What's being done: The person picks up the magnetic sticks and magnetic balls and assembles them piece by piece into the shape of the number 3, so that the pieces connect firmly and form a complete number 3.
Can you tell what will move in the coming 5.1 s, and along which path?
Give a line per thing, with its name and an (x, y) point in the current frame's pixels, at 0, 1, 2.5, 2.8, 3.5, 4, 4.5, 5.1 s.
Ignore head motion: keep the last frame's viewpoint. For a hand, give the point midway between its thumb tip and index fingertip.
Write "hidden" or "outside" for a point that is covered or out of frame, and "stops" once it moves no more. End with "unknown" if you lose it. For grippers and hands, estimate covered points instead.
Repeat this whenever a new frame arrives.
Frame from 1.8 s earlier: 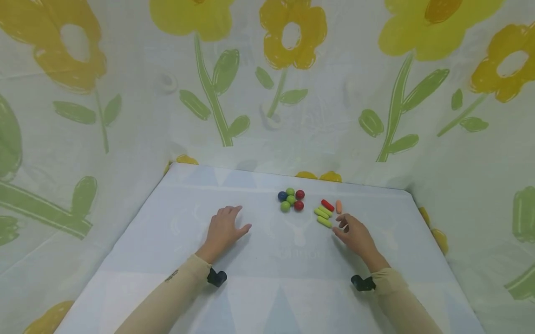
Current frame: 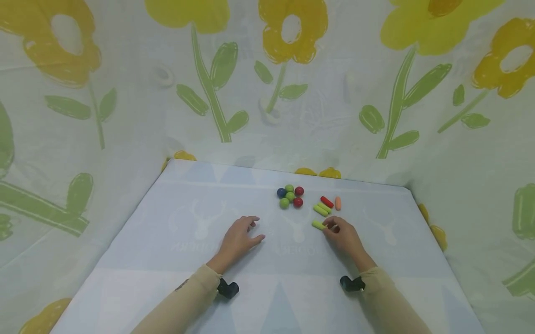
yellow-green magnetic stick: (318, 225) (304, 237) (290, 245) stops
left hand: (260, 229) (269, 234) (282, 243) stops
right hand: (323, 228) (309, 239) (294, 247) (292, 248) (293, 248) (294, 245) (298, 235) (303, 220)

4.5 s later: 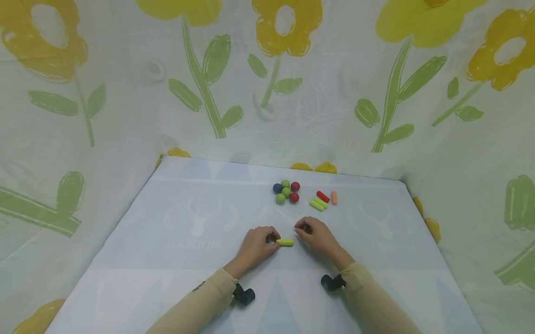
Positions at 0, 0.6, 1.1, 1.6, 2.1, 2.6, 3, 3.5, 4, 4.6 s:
red magnetic ball: (293, 198) (293, 198) (293, 198) (293, 198) (295, 199) (295, 209) (297, 217) (298, 226) (299, 232) (299, 237)
right hand: (294, 231) (299, 216) (298, 204) (293, 198) (292, 201) (293, 210) (295, 218) (297, 228) (298, 235) (298, 239)

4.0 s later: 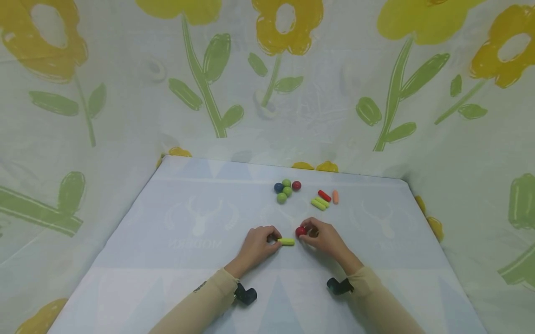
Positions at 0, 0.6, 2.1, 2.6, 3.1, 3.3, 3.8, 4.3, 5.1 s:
left hand: (280, 243) (279, 242) (280, 238) (275, 232) (272, 223) (272, 219) (272, 210) (274, 203) (281, 197)

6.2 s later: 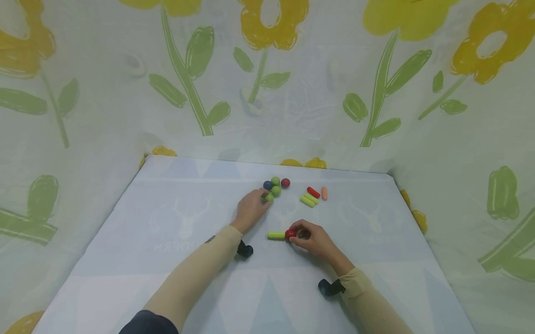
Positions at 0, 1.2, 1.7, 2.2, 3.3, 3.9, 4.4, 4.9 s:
green magnetic ball: (268, 199) (264, 214) (262, 223) (262, 230) (264, 232) (263, 231) (264, 232) hidden
left hand: (268, 199) (263, 215) (261, 223) (261, 231) (262, 233) (262, 233) (264, 232) (283, 233)

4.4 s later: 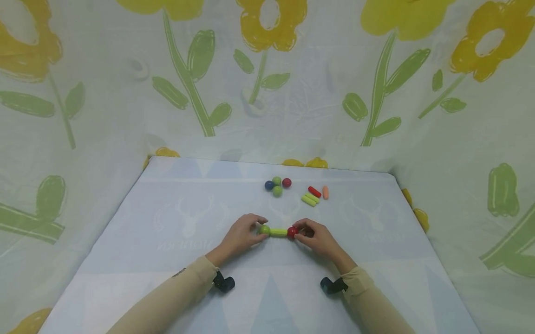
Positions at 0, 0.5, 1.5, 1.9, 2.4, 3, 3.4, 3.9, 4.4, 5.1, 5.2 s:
yellow-green magnetic stick: (308, 200) (308, 200) (308, 200) (308, 200) (306, 199) (304, 206) (302, 212) (300, 217) (295, 215) stops
left hand: (266, 231) (284, 231) (291, 233) stops
right hand: (293, 233) (294, 233) (299, 225) (308, 206) (306, 201) (303, 206) (301, 215) (299, 218) (295, 215) stops

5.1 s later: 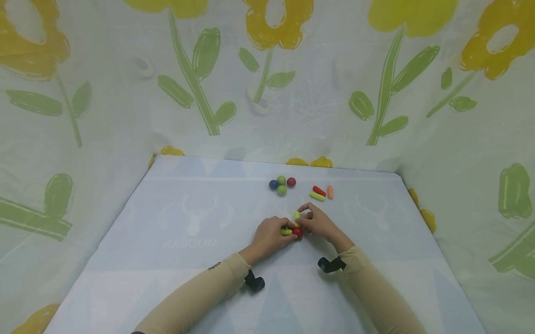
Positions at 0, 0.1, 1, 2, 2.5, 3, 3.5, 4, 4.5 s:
right hand: (296, 217) (296, 217) (296, 216) (300, 210) (298, 198) (297, 188) (291, 182) (290, 186) (291, 190)

